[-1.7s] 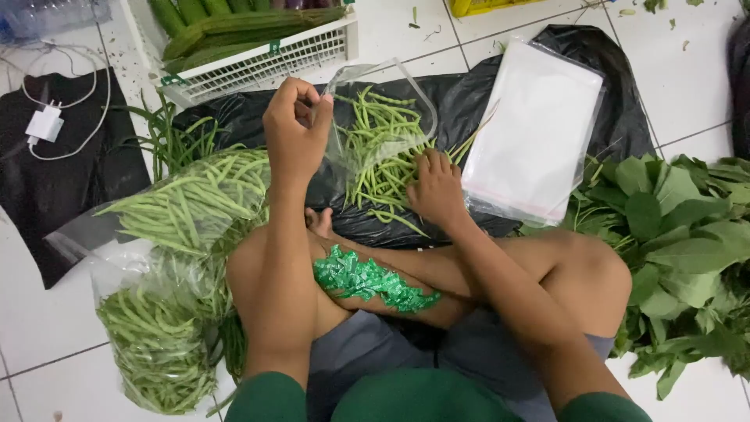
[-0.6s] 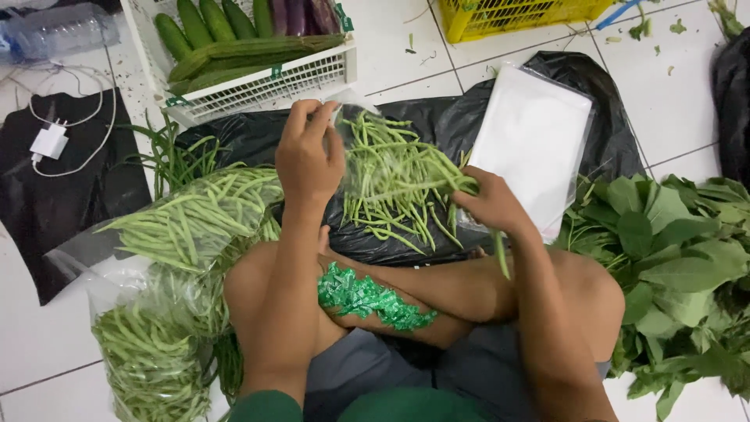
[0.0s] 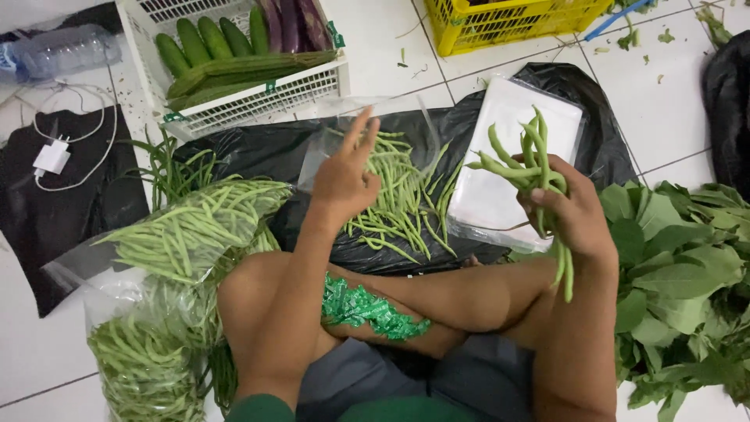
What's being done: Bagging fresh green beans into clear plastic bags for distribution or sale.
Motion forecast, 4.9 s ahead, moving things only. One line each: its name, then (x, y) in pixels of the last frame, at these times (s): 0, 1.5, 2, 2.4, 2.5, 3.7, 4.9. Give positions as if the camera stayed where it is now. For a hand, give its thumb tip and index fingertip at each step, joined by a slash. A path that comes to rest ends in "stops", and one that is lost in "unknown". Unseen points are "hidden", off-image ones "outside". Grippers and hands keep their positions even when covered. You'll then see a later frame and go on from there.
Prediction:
clear plastic bag: (366, 150) (361, 169) (360, 175) (360, 181) (360, 182) (306, 141) (325, 139)
small handful of green beans: (537, 182) (388, 196) hidden hidden hidden (299, 161) (318, 176)
thin dry brown stem: (498, 229) hidden (441, 276) stops
left hand: (365, 173)/(376, 117) (402, 214)/(440, 168) (389, 207)/(406, 194) (370, 225)/(367, 221) (360, 219)/(363, 216) (211, 120)/(198, 138) (287, 137)/(283, 127)
right hand: (532, 190)/(520, 162) (418, 211)/(408, 194) (427, 201)/(447, 185) (435, 195)/(434, 201) (439, 188)/(437, 201) (398, 97)/(379, 111) (393, 203)/(391, 160)

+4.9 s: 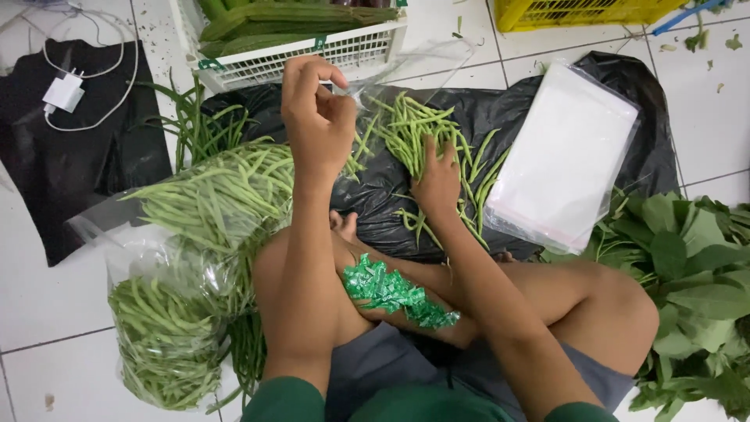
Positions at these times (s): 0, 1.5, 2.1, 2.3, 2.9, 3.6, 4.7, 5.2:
clear plastic bag: (377, 108) (417, 126) (417, 126) (417, 126) (417, 126) (421, 129) (415, 147) (427, 149)
small handful of green beans: (357, 147) (362, 136) (362, 136) (362, 136) (362, 136) (362, 136) (356, 128) (371, 137)
handful of green beans: (429, 152) (453, 162) (461, 172) (471, 176) (478, 175) (518, 165) (500, 171) (505, 166)
left hand: (341, 102)/(343, 90) (483, 172)/(450, 155) (471, 148)/(456, 170) (473, 153)/(456, 177) (465, 163)/(462, 158) (444, 157)/(436, 114) (395, 168)/(397, 178) (483, 177)/(446, 172)
right hand: (421, 182)/(428, 135) (456, 197)/(475, 139) (468, 172)/(469, 166) (464, 184)/(466, 165) (467, 175)/(471, 171) (507, 160)/(506, 161) (486, 157)/(491, 164) (486, 161)/(493, 171)

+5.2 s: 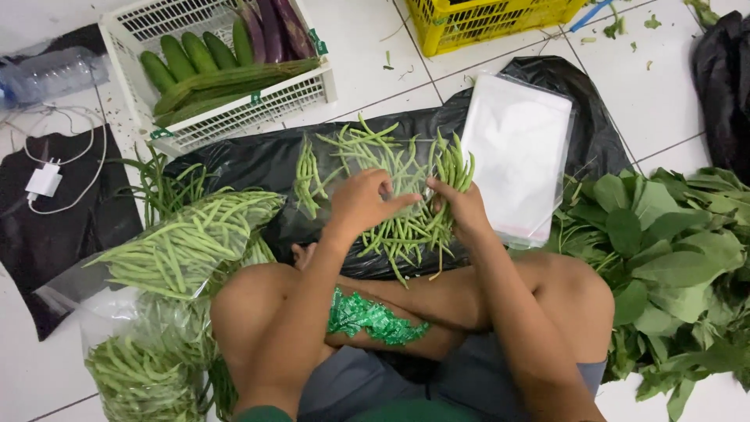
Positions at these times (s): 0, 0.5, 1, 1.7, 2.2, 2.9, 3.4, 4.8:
clear plastic bag: (361, 179) (362, 181) (360, 183) (362, 184) (359, 183) (356, 185) (352, 184) (344, 179)
handful of green beans: (450, 182) (452, 185) (454, 186) (475, 180) (476, 207) (450, 226) (430, 215) (379, 188)
left hand: (415, 196)/(386, 196) (429, 206)/(401, 210) (422, 196)/(396, 207) (384, 171)/(374, 193) (384, 189)/(399, 187) (380, 188)/(395, 153) (382, 207)/(405, 156) (355, 217)/(380, 156)
right hand: (431, 180)/(441, 188) (432, 182)/(440, 187) (433, 181)/(440, 189) (452, 177)/(462, 182) (455, 212)/(453, 180) (444, 243)/(423, 222) (419, 208)/(414, 203) (397, 180)/(393, 161)

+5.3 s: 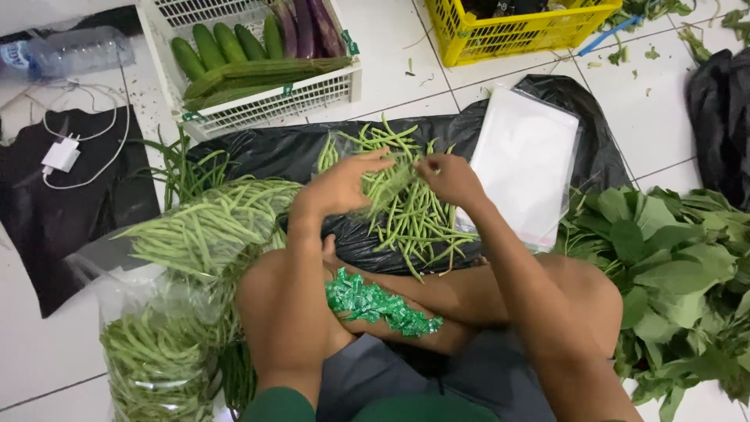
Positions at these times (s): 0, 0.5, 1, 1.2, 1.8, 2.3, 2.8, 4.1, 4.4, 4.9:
clear plastic bag: (363, 173) (353, 164) (343, 161) (325, 149) (302, 120) stops
handful of green beans: (377, 185) (370, 170) (355, 180) (330, 169) (311, 150) stops
large bunch of green beans: hidden (413, 214) (413, 214) (413, 214) (413, 214) (419, 207) (423, 200) (421, 195) stops
left hand: (360, 195)/(395, 159) (292, 158)/(303, 132) (291, 151)/(286, 128) (269, 129)/(266, 130) (403, 152)/(407, 143) (415, 207)/(371, 192) (434, 247)/(393, 205) (411, 236)/(392, 199) (407, 242)/(398, 203) (412, 226)/(399, 216)
right hand: (417, 168)/(421, 177) (397, 111)/(405, 141) (388, 69)/(392, 101) (363, 59)/(371, 86) (447, 227)/(463, 220) (434, 247)/(461, 228) (436, 225)/(438, 212) (434, 222)/(459, 222) (434, 226)/(447, 231) (441, 216)/(446, 218)

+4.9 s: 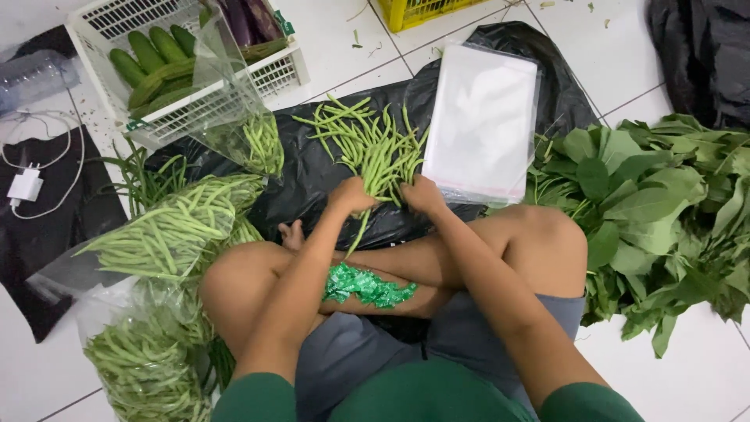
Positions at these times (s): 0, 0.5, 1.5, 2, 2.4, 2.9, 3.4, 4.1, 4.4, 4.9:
large bunch of green beans: (380, 168) (354, 149) (417, 168) (425, 170) (412, 182) (401, 180) (395, 172) (388, 167) (382, 162) (373, 162)
thin dry brown stem: hidden (407, 94) (479, 112) (486, 116) (465, 99) (436, 76) (469, 101) (466, 88) (476, 111) (442, 128)
left hand: (373, 201)/(362, 194) (359, 171)/(358, 164) (418, 195)/(394, 174) (422, 207)/(405, 186) (406, 153)/(410, 172) (418, 141)/(408, 161) (411, 171)/(407, 178) (402, 161)/(404, 169) (398, 158)/(403, 165) (392, 159)/(392, 168)
right hand: (402, 187)/(411, 189) (408, 179)/(415, 178) (434, 144)/(429, 144) (440, 142)/(433, 149) (411, 158)/(410, 160) (412, 146)/(411, 133) (433, 130)/(416, 137) (436, 129)/(432, 134) (477, 129)/(471, 127) (419, 216)/(431, 214)

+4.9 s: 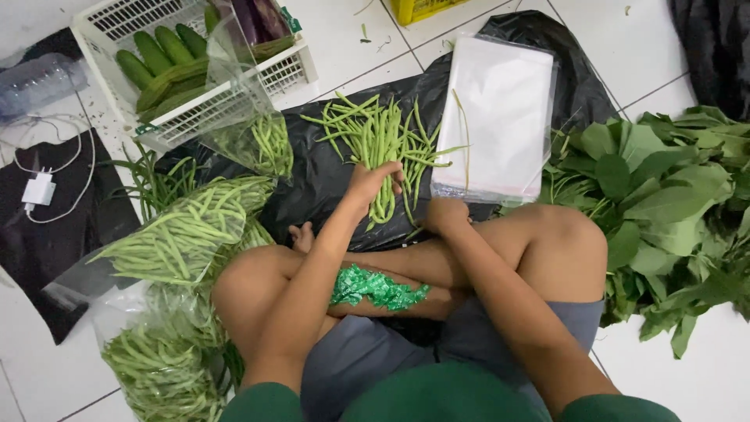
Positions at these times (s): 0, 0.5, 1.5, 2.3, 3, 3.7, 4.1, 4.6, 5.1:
large bunch of green beans: (380, 166) (374, 164) (390, 167) (365, 159) (369, 152) (351, 134) (333, 137) (368, 148) (373, 151)
left hand: (400, 163)/(399, 173) (393, 162)/(390, 177) (414, 160)/(405, 173) (376, 154)/(378, 161) (388, 151)/(384, 158) (373, 144)/(364, 139) (359, 138)/(354, 135) (392, 156)/(392, 162) (398, 162)/(392, 166)
right hand: (427, 219)/(439, 217) (414, 217)/(436, 213) (422, 176)/(429, 178) (400, 203)/(418, 187) (425, 170)/(424, 176) (414, 176)/(415, 184) (396, 180)/(400, 182) (414, 171)/(372, 187) (407, 184)/(391, 180)

